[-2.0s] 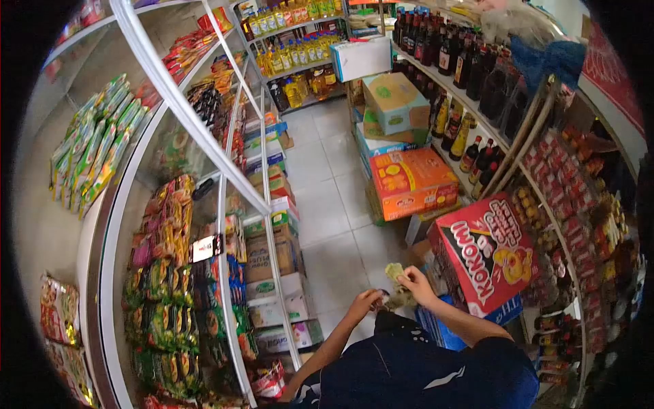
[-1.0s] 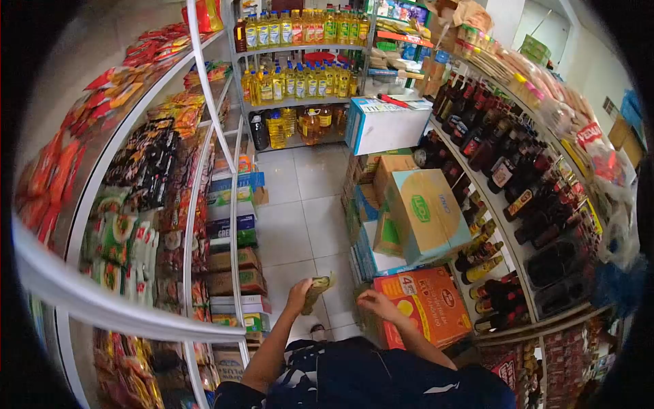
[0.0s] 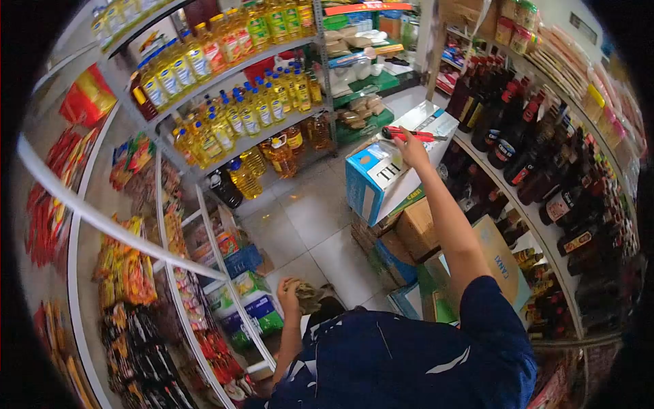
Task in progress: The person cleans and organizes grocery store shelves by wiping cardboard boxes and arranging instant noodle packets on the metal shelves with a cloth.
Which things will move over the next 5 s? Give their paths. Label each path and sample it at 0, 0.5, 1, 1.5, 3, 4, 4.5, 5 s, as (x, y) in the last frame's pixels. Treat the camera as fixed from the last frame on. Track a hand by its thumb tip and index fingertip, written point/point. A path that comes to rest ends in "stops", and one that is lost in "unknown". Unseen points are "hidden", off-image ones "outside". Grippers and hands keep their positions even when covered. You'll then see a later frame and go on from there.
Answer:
olive-green cloth: (306, 297) (321, 218) (352, 254) (409, 365) outside outside hidden hidden
red box cutter: (414, 135) (420, 135) (442, 281) outside hidden hidden hidden hidden
left hand: (298, 282)/(294, 278) (324, 208)/(324, 205) (365, 253)/(368, 251) (416, 369)/(419, 368) outside outside unknown
right hand: (396, 139)/(401, 128) (406, 133)/(411, 140) (430, 284)/(437, 280) outside unknown

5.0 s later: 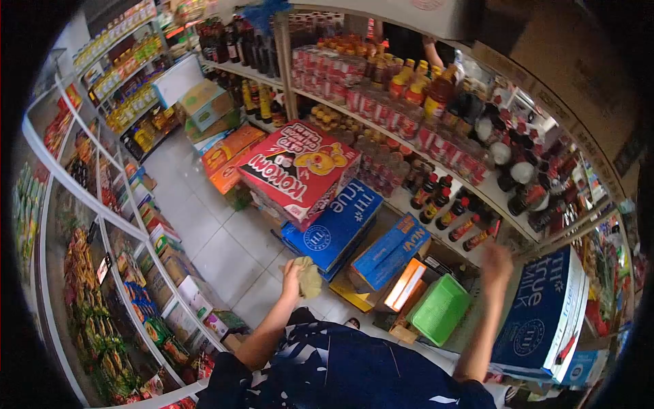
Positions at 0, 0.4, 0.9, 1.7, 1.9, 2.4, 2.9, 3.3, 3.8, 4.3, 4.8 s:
olive-green cloth: (307, 277) (245, 238) (194, 197) (155, 135) (158, 122) (199, 103) (190, 96) (191, 97) (191, 98) (186, 99) (196, 91)
left hand: (300, 264)/(301, 260) (237, 225)/(238, 228) (184, 192)/(185, 193) (151, 138)/(153, 136) (153, 127)/(156, 127) (165, 123)/(166, 127) (165, 112)/(166, 116) (174, 96)/(176, 97) (187, 104)/(193, 100) (183, 103)/(189, 97) (196, 96)/(200, 89)
right hand: (485, 256)/(489, 247) (247, 240)/(251, 229) (202, 185)/(203, 182) (156, 130)/(154, 131) (162, 118)/(163, 117) (204, 96)/(209, 94) (188, 100)/(191, 93) (190, 96)/(195, 94) (182, 109)/(187, 107) (180, 113)/(186, 106) (148, 179)/(148, 179)

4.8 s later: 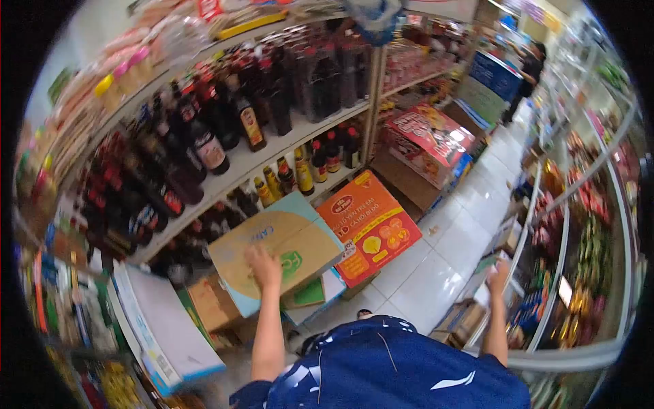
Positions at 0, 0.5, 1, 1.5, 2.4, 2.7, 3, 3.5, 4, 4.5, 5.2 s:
olive-green cloth: (255, 258) (252, 263) (288, 245) (233, 285) (263, 269) (303, 226) (240, 280) (231, 282) (237, 269) (292, 211) (276, 208)
left hand: (274, 255)/(259, 244) (266, 253)/(249, 244) (300, 242)/(285, 230) (246, 272)/(227, 269) (246, 260)/(240, 254) (232, 255)/(221, 248) (217, 257)/(209, 254) (223, 261)/(211, 254) (215, 261)/(216, 262) (213, 262)/(221, 269) (214, 265)/(223, 274)
right hand: (490, 268)/(496, 259) (564, 230)/(567, 230) (551, 233)/(551, 231) (447, 258)/(444, 256) (262, 263)/(259, 252) (299, 225)/(299, 212) (248, 289)/(237, 276) (234, 288)/(228, 273) (241, 280)/(235, 260) (288, 220)/(285, 200) (276, 218)/(271, 205)

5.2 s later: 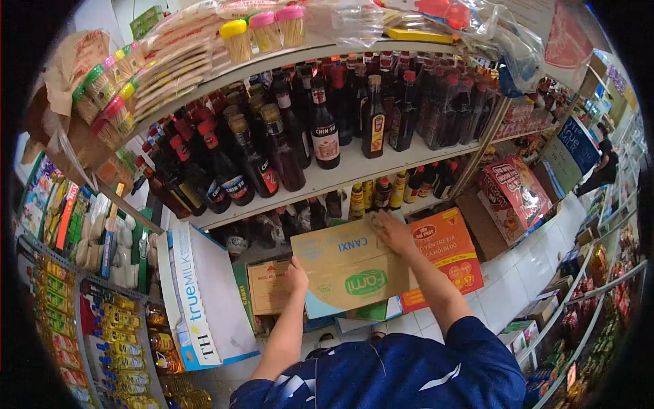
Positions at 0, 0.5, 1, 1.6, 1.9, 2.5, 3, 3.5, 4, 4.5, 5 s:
olive-green cloth: (379, 224) (338, 238) (296, 259) (316, 240) (340, 239) (303, 264) (344, 268) (350, 272) (318, 290) (297, 282) (285, 251)
left hand: (293, 258)/(296, 267) (296, 255)/(292, 267) (285, 258)/(290, 271) (291, 257)/(296, 271) (289, 259)/(293, 271) (292, 257)/(299, 270) (292, 255)/(296, 268) (336, 297)/(328, 280) (311, 280)/(305, 276) (287, 273)/(292, 269) (288, 249)/(285, 242)
right hand: (376, 233)/(374, 218) (348, 243)/(338, 230) (304, 266)/(290, 251) (321, 251)/(314, 235) (346, 244)/(341, 230) (308, 276)/(300, 260) (344, 282)/(352, 261) (349, 285)/(356, 262) (331, 280)/(336, 264) unknown

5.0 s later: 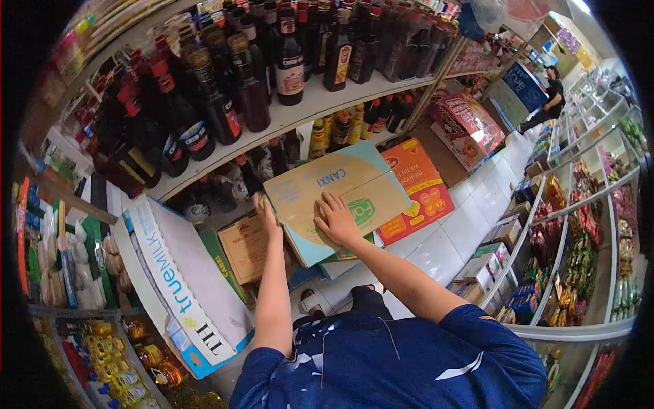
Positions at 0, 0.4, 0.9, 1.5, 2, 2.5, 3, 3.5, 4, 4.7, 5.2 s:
olive-green cloth: (260, 200) (267, 212) (274, 226) (271, 217) (305, 274) (342, 249) (429, 204) (415, 189) (384, 155) (365, 158) (391, 167)
left hand: (264, 197)/(256, 192) (267, 207)/(262, 203) (272, 216)/(266, 210) (269, 212)/(265, 208) (293, 265)/(295, 260) (332, 229)/(341, 222) (427, 197)/(431, 197) (334, 172)/(315, 166) unknown
right hand: (318, 220)/(320, 201) (318, 218)/(320, 200) (317, 218)/(320, 200) (319, 219)/(321, 201) (320, 220)/(323, 200) (422, 229)/(418, 228) (428, 208)/(427, 195) (417, 194)/(412, 182) (389, 154)/(379, 154) (368, 160)/(362, 159) (394, 162)/(388, 160)

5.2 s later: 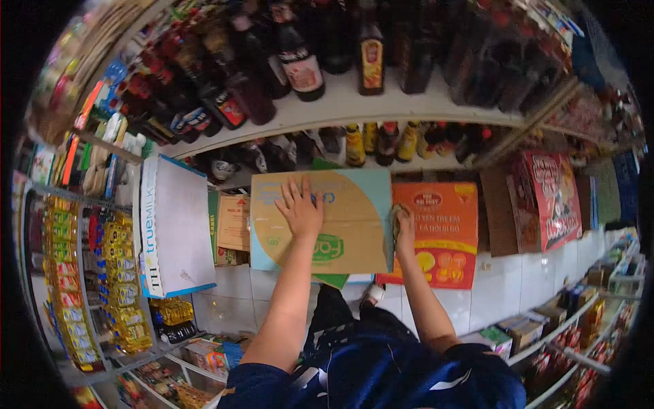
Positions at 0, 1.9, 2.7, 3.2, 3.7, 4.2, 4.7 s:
olive-green cloth: (396, 217) (361, 165) (336, 251) (339, 250) (341, 248) (246, 173) (281, 186)
dark sauce bottle with gold cap: (243, 87) (243, 87) (243, 80) (248, 81) (245, 118) (294, 191) (313, 192)
right hand: (400, 213)/(401, 205) (355, 183)/(357, 167) (335, 268)/(333, 243) (336, 267)/(336, 242) (340, 262)/(341, 238) (248, 186)/(251, 156) (285, 166)/(274, 168)

